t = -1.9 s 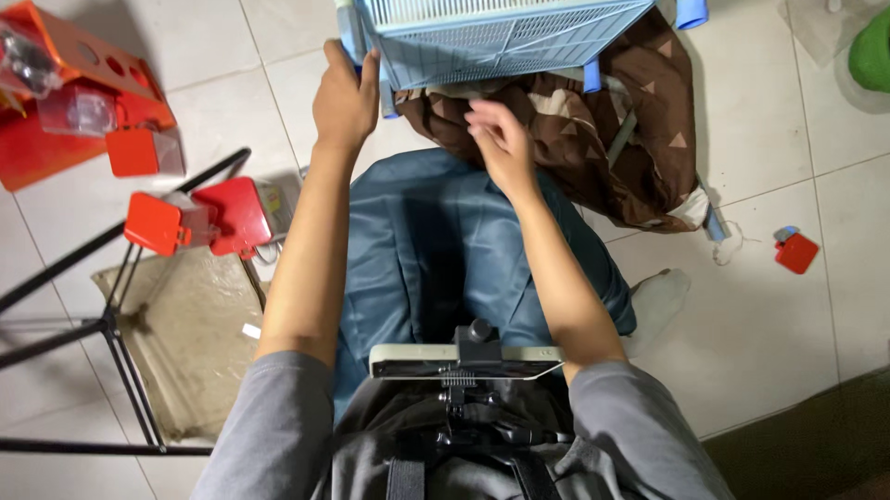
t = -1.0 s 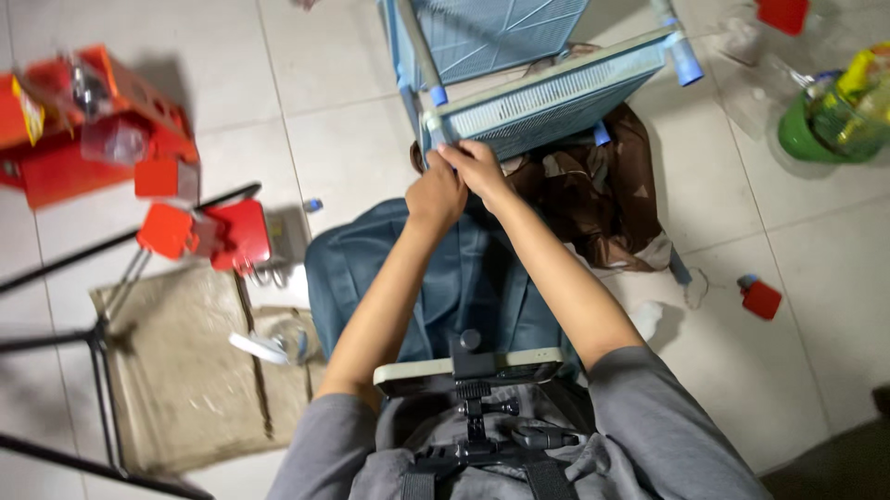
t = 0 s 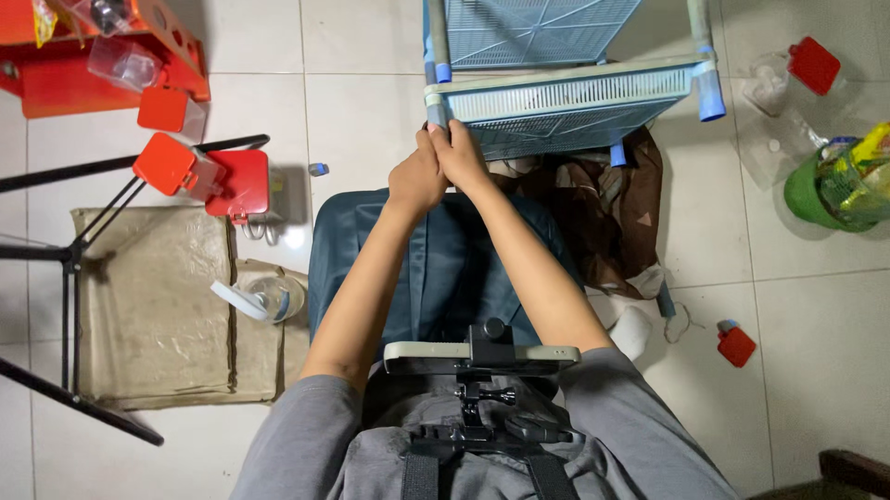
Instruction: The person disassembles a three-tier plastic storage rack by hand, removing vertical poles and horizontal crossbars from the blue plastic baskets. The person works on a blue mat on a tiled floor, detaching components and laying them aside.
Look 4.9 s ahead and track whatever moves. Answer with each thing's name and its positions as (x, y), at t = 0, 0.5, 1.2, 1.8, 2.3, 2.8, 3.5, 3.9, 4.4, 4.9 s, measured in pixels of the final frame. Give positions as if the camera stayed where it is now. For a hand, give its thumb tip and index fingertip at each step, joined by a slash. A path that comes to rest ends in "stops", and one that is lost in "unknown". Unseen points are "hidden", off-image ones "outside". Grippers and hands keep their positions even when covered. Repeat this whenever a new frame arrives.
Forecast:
blue three-tier plastic basket rack: (549, 76) (533, 77) (513, 68) (423, 92) (410, 87) (421, 96) (419, 95) (422, 50) (423, 33) (425, 29)
gray pole with blue connector: (438, 35) (436, 56) (455, 58) (483, 111) (484, 122) (499, 127) (495, 124) (496, 131) (495, 136) (493, 138)
gray pole with blue connector: hidden hidden hidden (327, 86) (330, 109) (342, 123) stops
left hand: (446, 147)/(429, 143) (441, 172)/(438, 162) (443, 155)/(439, 141) (412, 126)/(403, 71) (424, 129)/(411, 99) (419, 144)/(419, 105) (403, 122)/(418, 99) (405, 120)/(419, 102) (405, 128)/(420, 110) (407, 130)/(420, 108)
right hand: (432, 127)/(440, 134) (447, 142)/(463, 148) (485, 145)/(508, 142) (588, 142)/(584, 129) (456, 133)/(467, 111) (456, 140)/(461, 132) (447, 142)/(455, 127) (460, 143)/(462, 136) (457, 136)/(468, 125) (445, 143)/(452, 129)

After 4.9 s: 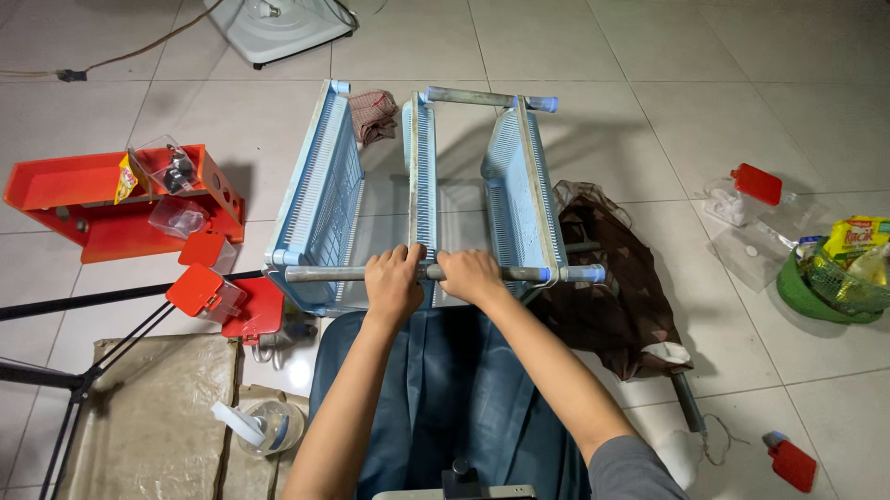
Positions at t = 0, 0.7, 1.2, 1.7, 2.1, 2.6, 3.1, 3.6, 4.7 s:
blue three-tier plastic basket rack: (421, 197) (424, 199) (422, 195) (420, 199) (421, 198) (425, 192) (432, 195) (420, 258) (420, 258)
gray pole with blue connector: (487, 274) (489, 274) (488, 272) (487, 276) (487, 276) (492, 285) (468, 289) (469, 319) (341, 322)
left hand: (409, 275)/(419, 257) (407, 276)/(419, 259) (407, 273)/(420, 257) (407, 276)/(418, 261) (407, 275)/(419, 260) (406, 278)/(418, 258) (410, 277)/(421, 258) (427, 305)/(427, 263) (353, 350)/(340, 338)
right hand: (444, 280)/(449, 268) (449, 293)/(463, 284) (452, 267)/(458, 264) (448, 298)/(458, 294) (456, 279)/(456, 270) (466, 292)/(466, 282) (457, 294)/(461, 284) (450, 319)/(460, 299) (343, 358)/(338, 347)

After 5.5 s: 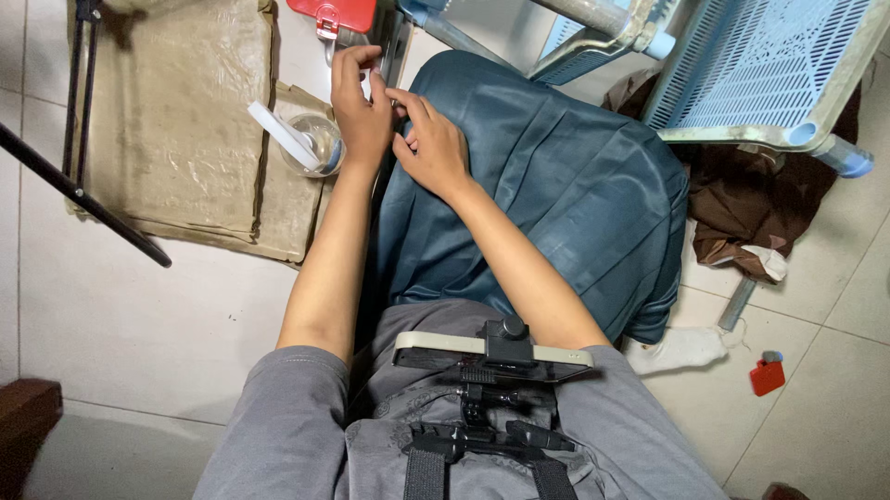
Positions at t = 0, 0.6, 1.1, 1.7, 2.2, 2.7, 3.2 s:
blue three-tier plastic basket rack: (654, 56) (654, 56) outside outside outside outside outside
gray pole with blue connector: (591, 11) (591, 11) (591, 63) (557, 78) (565, 80) (520, 127) (436, 114)
left hand: (378, 76)/(373, 49) (447, 14)/outside (530, 63)/(543, 20) (544, 71)/(522, 64) (536, 99)/(519, 89) (516, 115)/(491, 109) (423, 119)/(417, 78)
right hand: (396, 142)/(393, 100) (515, 43)/outside (584, 75)/(604, 14) (576, 87)/(641, 7) (575, 92)/(634, 12) (575, 85)/(643, 10) (580, 71)/(649, 5)

